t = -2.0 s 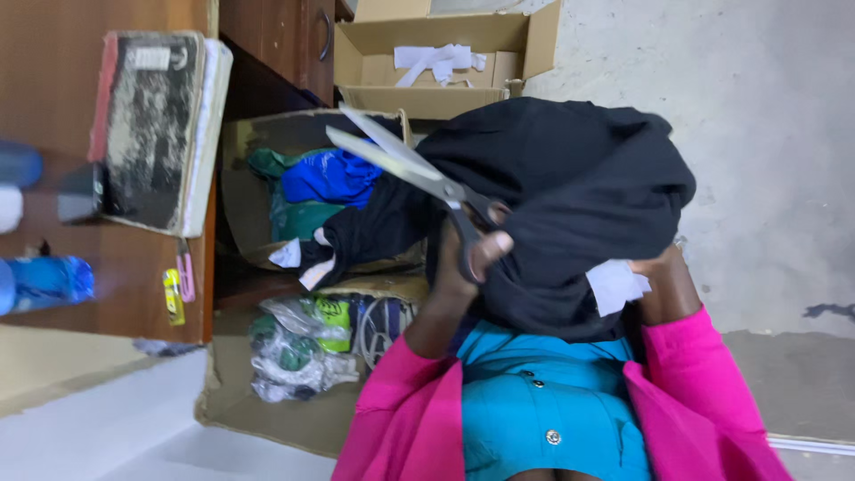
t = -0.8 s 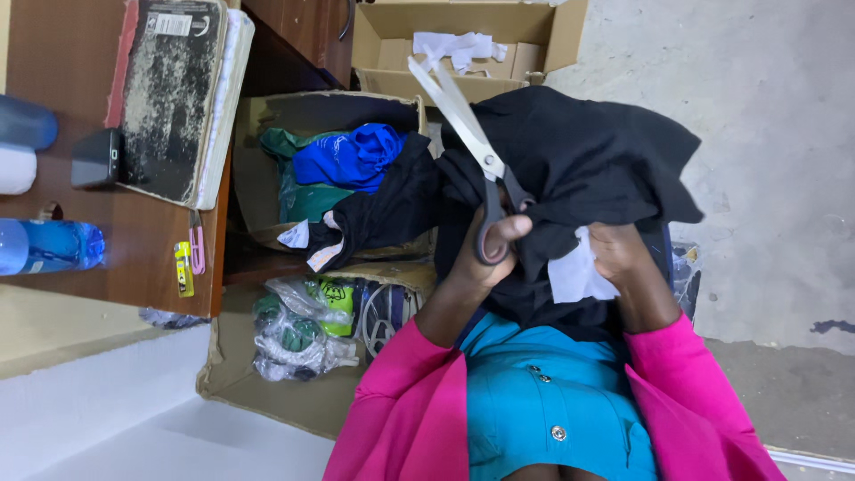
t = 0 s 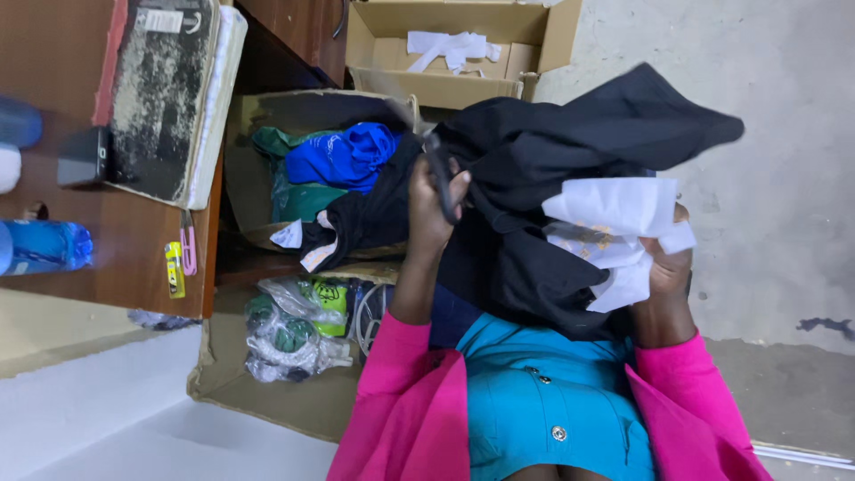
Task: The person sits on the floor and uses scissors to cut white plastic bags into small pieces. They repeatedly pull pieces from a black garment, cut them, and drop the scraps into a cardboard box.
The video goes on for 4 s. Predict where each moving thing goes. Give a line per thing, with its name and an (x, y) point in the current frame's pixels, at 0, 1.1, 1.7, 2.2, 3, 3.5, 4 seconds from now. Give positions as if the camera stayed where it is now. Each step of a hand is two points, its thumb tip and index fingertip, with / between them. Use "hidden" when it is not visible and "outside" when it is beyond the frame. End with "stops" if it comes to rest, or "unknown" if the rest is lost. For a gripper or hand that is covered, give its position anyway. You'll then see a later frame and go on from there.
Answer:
large black-handled scissors: (430, 140) (520, 179) (461, 192) (562, 179) (468, 131) (500, 85) (436, 54)
black garment: (548, 187) (534, 173) (523, 175) (527, 171) (553, 162) (547, 201) (554, 207)
white backing sheet around orange lettering: (608, 220) (607, 174) (613, 168) (615, 221) (578, 222) (588, 182) (567, 175)
bunch of white scraps: (625, 281) (595, 299) (621, 275) (637, 334) (647, 348) (674, 225) (637, 228)
left hand: (471, 183)/(456, 176) (553, 258)/(534, 231) (507, 241)/(491, 211) (554, 232)/(539, 196) (528, 215)/(517, 172) (526, 154)/(510, 107) (518, 118)/(514, 91)
right hand: (626, 242)/(634, 217) (555, 269)/(564, 243) (630, 190)/(615, 194) (592, 270)/(594, 268) (569, 316)/(584, 318) (628, 163)/(620, 146) (602, 196)/(659, 201)

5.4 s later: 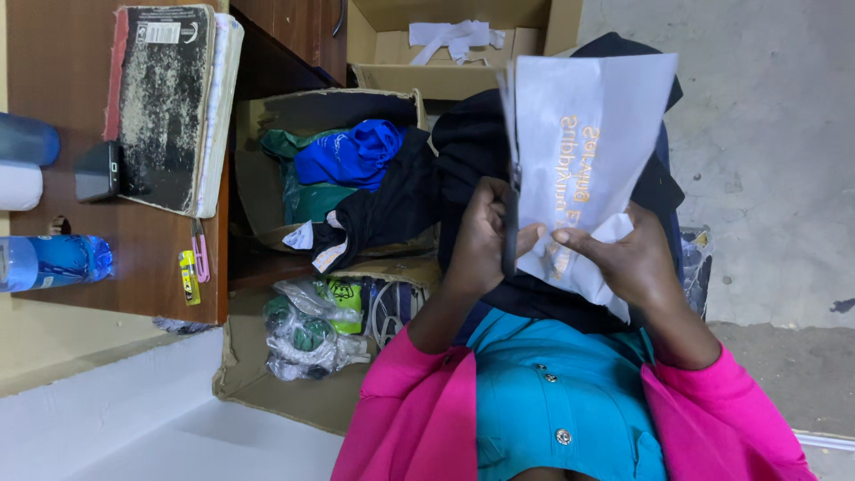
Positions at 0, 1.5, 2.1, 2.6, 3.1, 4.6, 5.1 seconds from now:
large black-handled scissors: (513, 174) (387, 148) (604, 206) (615, 209) (615, 210) (441, 19) (404, 3)
black garment: (534, 187) (606, 174) (552, 169) (546, 162) (540, 183) stops
white backing sheet around orange lettering: (585, 167) (559, 180) (625, 210) (636, 221) (733, 294) (485, 62) (459, 40)
bunch of white scraps: (608, 274) (609, 275) (603, 298) (615, 301) (693, 331) hidden hidden
left hand: (547, 234)/(516, 208) (555, 233)/(531, 205) (569, 248)/(558, 216) (575, 245)/(569, 217) (570, 243)/(570, 214) (474, 19)/(460, 19) outside/(423, 13)
right hand: (551, 239)/(576, 232) (566, 234)/(560, 217) (571, 251)/(577, 248) (587, 259)/(595, 258) (714, 310)/(736, 254) (567, 26)/(543, 31) (547, 21)/(526, 23)

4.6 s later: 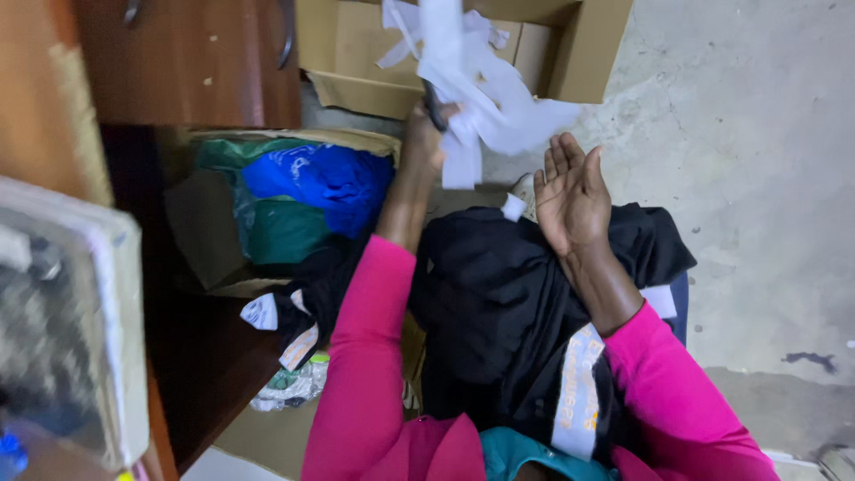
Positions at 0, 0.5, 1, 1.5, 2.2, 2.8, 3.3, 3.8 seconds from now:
large black-handled scissors: (432, 96) (379, 63) (420, 223) (482, 402) (527, 480) (556, 461) (579, 430) (546, 413)
black garment: (528, 307) (528, 307) (528, 307) (550, 351) (557, 404) (569, 422) (591, 467) (592, 438)
white backing sheet around orange lettering: (481, 94) (449, 44) stops
left hand: (477, 104)/(457, 94) (411, 53)/(406, 78) (433, 266)/(441, 262) (490, 470)/(482, 437) outside outside (543, 456)/(527, 437) (556, 477)/(540, 437)
right hand: (602, 155)/(567, 136) (578, 162)/(549, 148) (644, 395)/(642, 383) (578, 445)/(573, 440) outside outside outside (559, 424)/(568, 408)

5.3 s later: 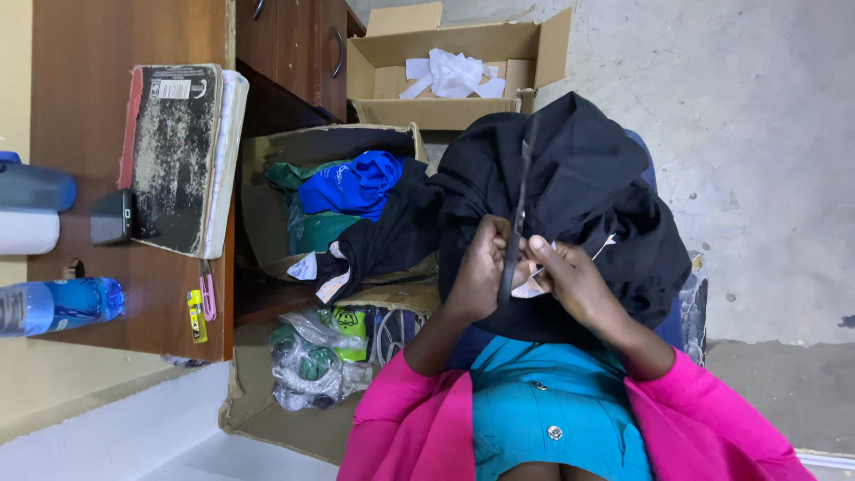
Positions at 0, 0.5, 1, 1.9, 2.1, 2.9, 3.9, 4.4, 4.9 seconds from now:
large black-handled scissors: (518, 220) (489, 204) (446, 240) (517, 312) (518, 311) (482, 168) (452, 208) (461, 206) (469, 188)
black garment: (561, 214) (555, 215) (553, 222) (551, 229) (552, 230) (568, 225) (560, 216) (564, 219) (550, 216)
white backing sheet around blue logo: hidden hidden hidden hidden hidden (512, 220) (508, 264) (506, 265) (562, 247)
left hand: (533, 268)/(514, 244) (518, 242)/(494, 223) (471, 280)/(447, 270) (494, 355)/(485, 326) (496, 353)/(482, 327) (502, 208)/(478, 186) (481, 240)/(453, 231) (478, 245)/(448, 234) (478, 224)/(447, 215)
right hand: (536, 247)/(532, 285) (563, 279)/(571, 296) (607, 266)/(597, 291) (577, 323)/(591, 336) (563, 335)/(571, 341) (572, 340)/(589, 347) (527, 289)/(516, 278) (540, 326)/(537, 315) (610, 219)/(605, 234)

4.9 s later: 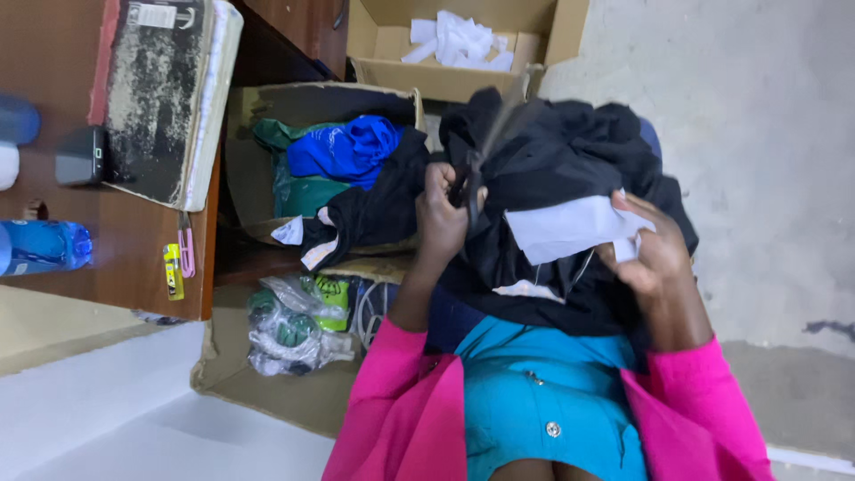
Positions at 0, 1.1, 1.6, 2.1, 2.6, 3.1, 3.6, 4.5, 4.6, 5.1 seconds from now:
large black-handled scissors: (477, 158) (371, 56) (386, 113) (368, 128) (440, 157) (450, 167) (430, 167) (448, 176) (440, 168) (483, 320)
black garment: (561, 194) (572, 191) (582, 187) (591, 190) (584, 196) (587, 195) (587, 192) (585, 187) (587, 183) (550, 187)
white backing sheet around blue logo: (568, 227) (463, 122) (467, 162) (496, 183) (512, 180) (506, 187) (483, 192) (542, 178) (540, 174) (605, 127)
left hand: (483, 196)/(452, 185) (428, 131)/(432, 94) (435, 153)/(452, 133) (432, 168)/(427, 141) (490, 207)/(462, 185) (482, 206)/(456, 198) (479, 206)/(451, 194) (486, 240)/(497, 208) (486, 236)/(484, 202) (463, 365)/(462, 336)
right hand: (621, 202)/(613, 217) (543, 231)/(549, 235) (520, 207)/(518, 180) (549, 160)/(550, 179) (500, 208)/(545, 177) (491, 199)/(531, 189) (486, 202)/(515, 182) (458, 264)/(492, 218) (477, 251)/(507, 236) (591, 155)/(582, 165)

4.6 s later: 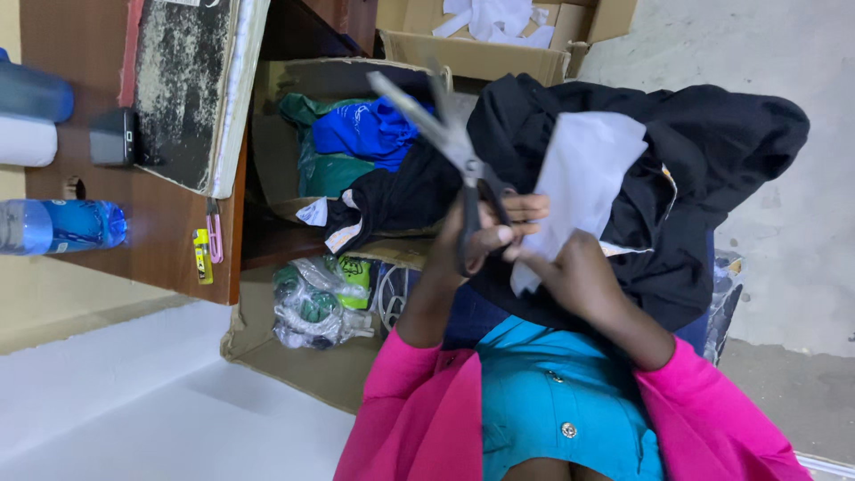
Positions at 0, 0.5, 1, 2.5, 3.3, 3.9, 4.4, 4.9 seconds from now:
large black-handled scissors: (470, 167) (503, 325) (535, 294) (520, 256) (530, 290) (536, 288) (537, 255) (509, 191)
black garment: (628, 194) (586, 195) (583, 191) (588, 188) (584, 174) (588, 181) (595, 178) (604, 185)
white backing sheet around blue logo: (577, 180) (654, 134) (660, 169) (646, 243) (646, 272) (604, 298) (592, 288) (612, 273)
left hand: (514, 243)/(514, 205) (480, 369)/(480, 339) (526, 346)/(514, 322) (467, 293)/(466, 271) (504, 338)/(481, 319) (507, 337)/(496, 306) (516, 304)/(499, 280) (519, 226)/(483, 202)
right hand: (503, 257)/(535, 243) (635, 164)/(624, 174) (615, 210)/(609, 222) (624, 246)/(615, 240) (630, 288)/(628, 285) (579, 323)/(582, 310) (603, 297)/(594, 288) (630, 251)/(659, 281)

